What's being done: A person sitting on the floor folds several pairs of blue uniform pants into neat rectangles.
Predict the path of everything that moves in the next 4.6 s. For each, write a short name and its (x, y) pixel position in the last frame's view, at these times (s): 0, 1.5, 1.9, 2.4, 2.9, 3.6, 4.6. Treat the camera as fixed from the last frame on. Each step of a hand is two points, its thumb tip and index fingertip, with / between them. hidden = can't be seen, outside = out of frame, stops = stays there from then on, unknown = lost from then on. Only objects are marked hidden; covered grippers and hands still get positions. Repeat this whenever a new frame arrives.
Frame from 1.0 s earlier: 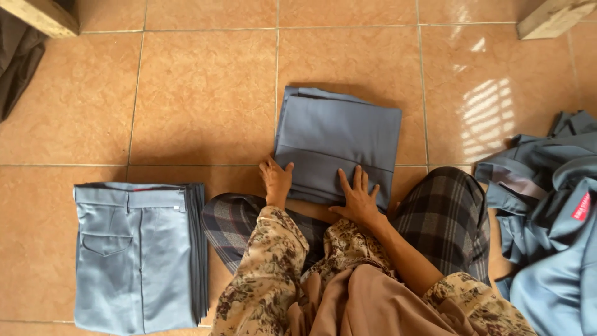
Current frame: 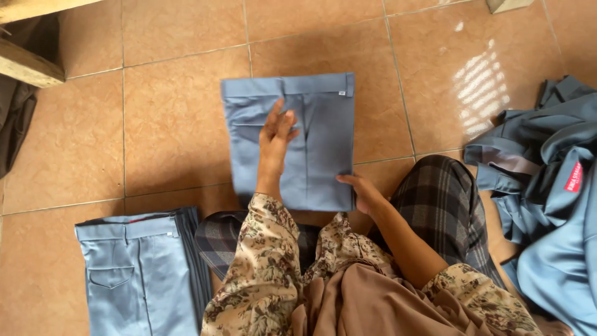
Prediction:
folded blue uniform pants: (293, 142) (310, 139) (310, 138) (309, 134) (307, 145) (205, 170) (136, 266)
left hand: (286, 115)/(276, 104) (253, 125)/(249, 117) (257, 119)/(253, 113) (333, 183)/(335, 200) (318, 191)/(301, 190) (172, 241)/(162, 229) (170, 326)/outside
right hand: (338, 178)/(342, 171) (360, 175)/(365, 167) (359, 173)/(364, 165) (358, 171)/(363, 162) (347, 147)/(352, 150) (242, 104)/(240, 94) (175, 223)/(179, 205)

